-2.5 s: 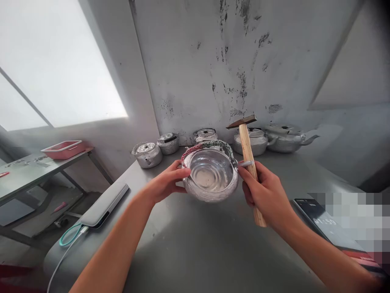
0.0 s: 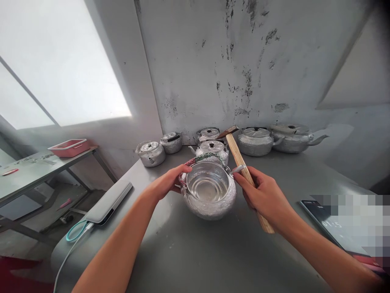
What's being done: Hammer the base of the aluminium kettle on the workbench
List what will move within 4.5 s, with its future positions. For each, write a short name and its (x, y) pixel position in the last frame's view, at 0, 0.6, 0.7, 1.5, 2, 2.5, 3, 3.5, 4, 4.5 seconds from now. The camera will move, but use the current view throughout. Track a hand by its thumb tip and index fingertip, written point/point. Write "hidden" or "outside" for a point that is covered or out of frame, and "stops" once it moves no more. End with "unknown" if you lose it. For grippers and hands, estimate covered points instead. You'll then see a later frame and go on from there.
lidless aluminium kettle with wrapped handle: (209, 189) (206, 187) (205, 187) (206, 186) (206, 185) (206, 184) (205, 186) (203, 187) (201, 184) (194, 179)
wooden-handled hammer: (246, 176) (245, 175) (245, 175) (246, 176) (247, 176) (247, 184) (246, 185) (246, 185) (246, 182) (248, 173)
left hand: (190, 168)/(193, 175) (186, 170)/(185, 178) (187, 171)/(185, 178) (188, 178)/(197, 162) (193, 182)/(198, 159) (198, 183)/(197, 159) (199, 177)/(197, 159) (194, 168)/(196, 160) (196, 172)/(195, 159) (187, 158)/(184, 161)
right hand: (233, 173)/(234, 180) (232, 175)/(232, 178) (232, 175)/(233, 179) (233, 178)/(233, 175) (238, 187)/(232, 175) (241, 194)/(230, 177) (238, 194)/(229, 177) (237, 190)/(228, 177) (237, 186)/(232, 179) (239, 179)/(244, 190)

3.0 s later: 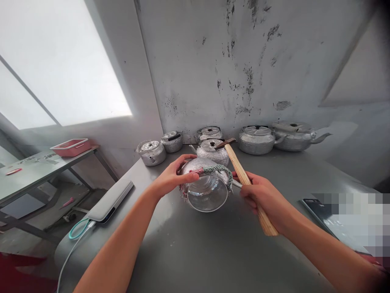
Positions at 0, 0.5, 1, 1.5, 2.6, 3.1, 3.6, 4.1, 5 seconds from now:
lidless aluminium kettle with wrapped handle: (206, 185) (204, 186) (201, 183) (195, 178) (205, 186) (205, 188) (197, 189) (197, 193) (198, 195)
wooden-handled hammer: (247, 184) (247, 184) (247, 181) (249, 172) (258, 174) (258, 174) (258, 175) (249, 188) (248, 191)
left hand: (200, 175)/(198, 158) (195, 167)/(196, 159) (197, 171)/(196, 158) (187, 156)/(185, 160) (207, 186)/(200, 161) (209, 192)/(202, 161) (185, 159)/(189, 171) (189, 169)/(186, 172) (199, 202)/(206, 166)
right hand: (240, 193)/(230, 176) (238, 189)/(229, 176) (238, 185)/(233, 177) (240, 178)/(246, 189) (244, 174)/(245, 186) (242, 174)/(242, 184) (244, 174)/(242, 185) (234, 179)/(235, 192) (233, 180)/(236, 193)

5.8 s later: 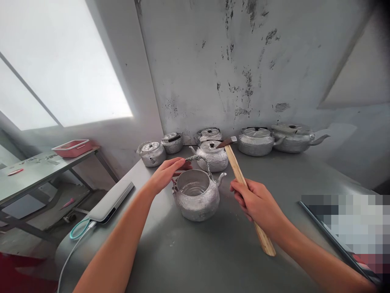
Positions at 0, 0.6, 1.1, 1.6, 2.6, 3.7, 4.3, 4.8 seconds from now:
lidless aluminium kettle with wrapped handle: (197, 195) (197, 195) (201, 195) (196, 203) (187, 174) (179, 174) (181, 182) (193, 177)
wooden-handled hammer: (246, 192) (246, 193) (246, 193) (245, 193) (245, 194) (245, 194) (246, 188) (246, 213)
left hand: (185, 159)/(191, 165) (186, 178)/(189, 169) (185, 179)/(188, 172) (182, 180)/(187, 168) (165, 163)/(163, 156) (170, 156)/(164, 154) (174, 179)/(176, 157) (199, 191)/(190, 150)

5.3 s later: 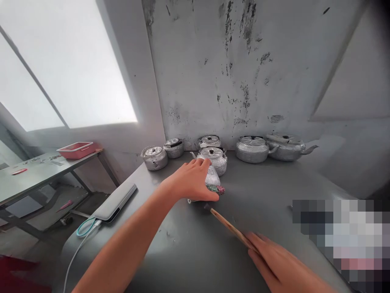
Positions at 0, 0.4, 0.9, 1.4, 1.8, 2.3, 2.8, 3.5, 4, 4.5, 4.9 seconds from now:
wooden-handled hammer: (241, 236) (228, 221) (233, 227) (232, 230) (233, 229) (239, 233) (236, 229) (237, 229) (241, 228) (239, 225) (236, 225)
left hand: (216, 197)/(212, 169) (224, 200)/(217, 168) (226, 201)/(219, 174) (226, 201)/(217, 175) (228, 198)/(218, 174) (229, 194)/(219, 174) (227, 193)/(217, 171) (231, 195)/(220, 170) stops
right hand: (252, 256)/(242, 247) (229, 223)/(229, 237) (222, 211)/(225, 230) (223, 215)/(220, 226) (224, 213)/(224, 227) (225, 212)/(225, 226) (230, 216)/(229, 230) (228, 213)/(228, 228) (231, 209)/(233, 227) (229, 213)/(237, 233) (228, 213)/(234, 232)

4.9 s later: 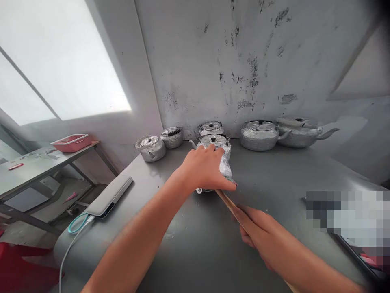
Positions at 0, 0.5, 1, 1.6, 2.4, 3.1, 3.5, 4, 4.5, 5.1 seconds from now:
wooden-handled hammer: (243, 222) (243, 220) (243, 223) (242, 221) (250, 226) (247, 225) stops
left hand: (238, 186)/(225, 156) (238, 187)/(226, 156) (239, 187)/(226, 156) (239, 187)/(226, 156) (242, 187)/(226, 162) (242, 186)/(227, 167) stops
right hand: (233, 208)/(240, 230) (234, 208)/(242, 232) (232, 207)/(240, 229) (234, 208)/(241, 232) (235, 202)/(248, 236) (234, 207)/(231, 218) (235, 208)/(234, 220) (235, 209)/(231, 221) (235, 206)/(233, 220) (233, 207)/(230, 218)

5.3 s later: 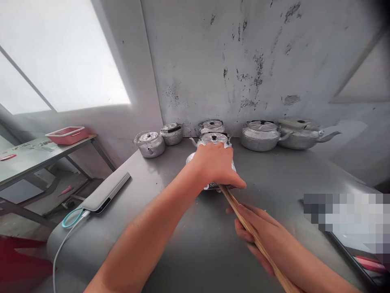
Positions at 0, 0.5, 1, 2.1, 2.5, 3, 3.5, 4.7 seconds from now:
wooden-handled hammer: (246, 225) (249, 224) (245, 224) (240, 220) (242, 229) (238, 226) (235, 223) (240, 220)
left hand: (245, 186)/(226, 165) (244, 186)/(226, 165) (244, 185)/(227, 165) (235, 186)/(219, 155) (235, 195)/(224, 164) (234, 192)/(223, 160) (233, 191)/(222, 158) (238, 182)/(219, 156)
right hand: (233, 204)/(229, 216) (234, 201)/(234, 216) (233, 202)/(231, 217) (231, 204)/(230, 221) (231, 206)/(230, 226) (231, 207)/(230, 226) (231, 210)/(228, 226) (234, 210)/(245, 236)

